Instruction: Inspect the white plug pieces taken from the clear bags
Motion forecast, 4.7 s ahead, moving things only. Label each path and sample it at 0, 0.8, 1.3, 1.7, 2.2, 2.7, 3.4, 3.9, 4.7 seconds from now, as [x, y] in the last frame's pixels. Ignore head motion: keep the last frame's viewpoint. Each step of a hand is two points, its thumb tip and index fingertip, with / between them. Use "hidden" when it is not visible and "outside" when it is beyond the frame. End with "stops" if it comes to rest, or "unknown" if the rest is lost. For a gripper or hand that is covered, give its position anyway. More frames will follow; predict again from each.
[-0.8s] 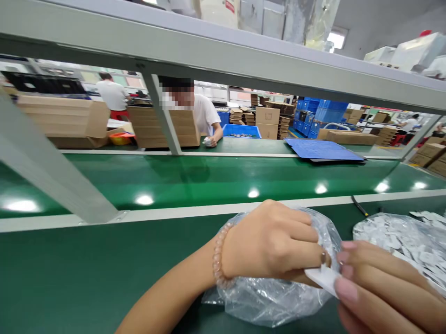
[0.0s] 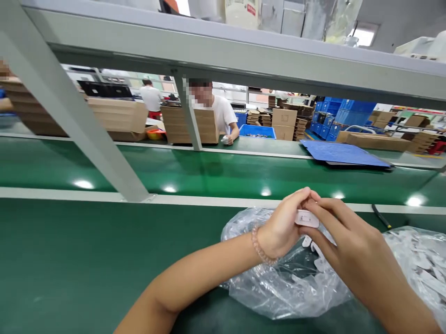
white two-prong plug piece: [307, 219] [346, 241] [345, 229] [344, 219] [338, 217] [342, 239] hidden hidden hidden
white two-prong plug piece: hidden hidden hidden hidden hidden hidden hidden [323, 216] [360, 241]
left hand: [315, 184]/[316, 202] [359, 269]/[337, 238] [334, 217]/[318, 221] [329, 211]/[324, 215] [323, 214]/[322, 214] [329, 229]/[330, 242] [334, 245]/[366, 251] [328, 207]/[343, 192] [352, 246]/[340, 240]
right hand: [309, 226]/[304, 208] [350, 253]/[356, 243] unknown

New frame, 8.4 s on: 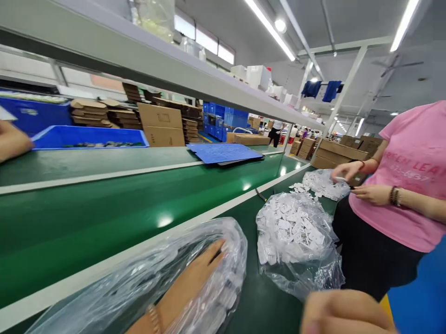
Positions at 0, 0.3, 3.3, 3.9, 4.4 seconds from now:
clear plastic bag: hidden [166, 267] [166, 289] [180, 282] [164, 292]

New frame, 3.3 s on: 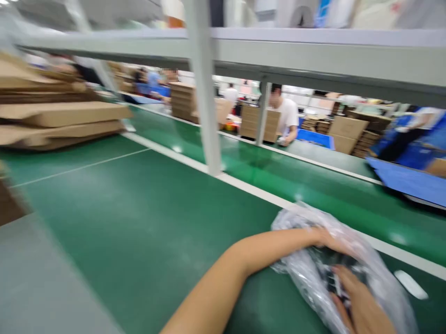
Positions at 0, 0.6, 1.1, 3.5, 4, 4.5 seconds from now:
clear plastic bag: [338, 269] [340, 275] [333, 268] outside stops
handful of white plug pieces: hidden [359, 263] [364, 265] [417, 272] hidden hidden
handful of white plug pieces: hidden hidden [439, 312] hidden hidden outside
right hand: [335, 292]/[329, 271] [381, 282]/[387, 277] [432, 295]/[403, 280] unknown

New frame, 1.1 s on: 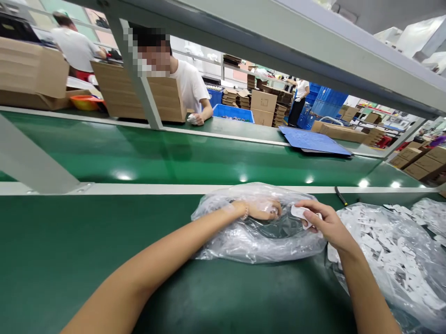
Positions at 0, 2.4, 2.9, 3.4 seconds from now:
clear plastic bag: [256, 225] [342, 238] stops
handful of white plug pieces: [305, 216] hidden [374, 309] [346, 314]
left hand: [284, 222]/[284, 218] [298, 216]/[299, 212] unknown

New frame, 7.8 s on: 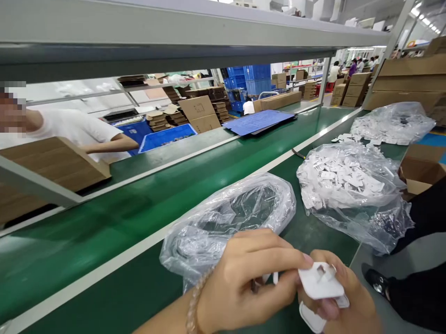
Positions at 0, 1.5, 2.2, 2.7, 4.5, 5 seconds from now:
handful of white plug pieces: [270, 277] [285, 273] [298, 283] [289, 270] [277, 280] [285, 291]
white two-prong plug piece: hidden hidden [333, 269] [325, 267] [335, 307] [341, 318]
left hand: [299, 270]/[318, 273] [304, 265]/[316, 273] [323, 281]/[319, 272] [309, 265]/[303, 277] [310, 285]/[312, 283] [312, 291]/[313, 288]
right hand: [331, 256]/[324, 306] [386, 175]/[391, 182] [339, 243]/[335, 246] [314, 260]/[317, 262] [344, 310]/outside unknown

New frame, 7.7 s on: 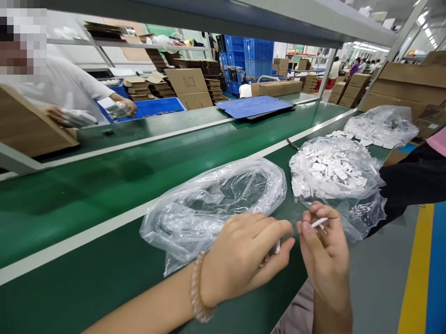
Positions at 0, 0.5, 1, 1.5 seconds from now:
handful of white plug pieces: [276, 248] [268, 241] [260, 238] hidden
white two-prong plug piece: hidden [295, 253] [305, 253] [309, 261]
left hand: [289, 238]/[289, 240] [285, 255]/[282, 251] [286, 265]/[289, 256] [282, 259]/[288, 250]
right hand: [305, 227]/[312, 216] [285, 259]/[282, 218] [294, 246]/[304, 248] [300, 258]/[319, 258]

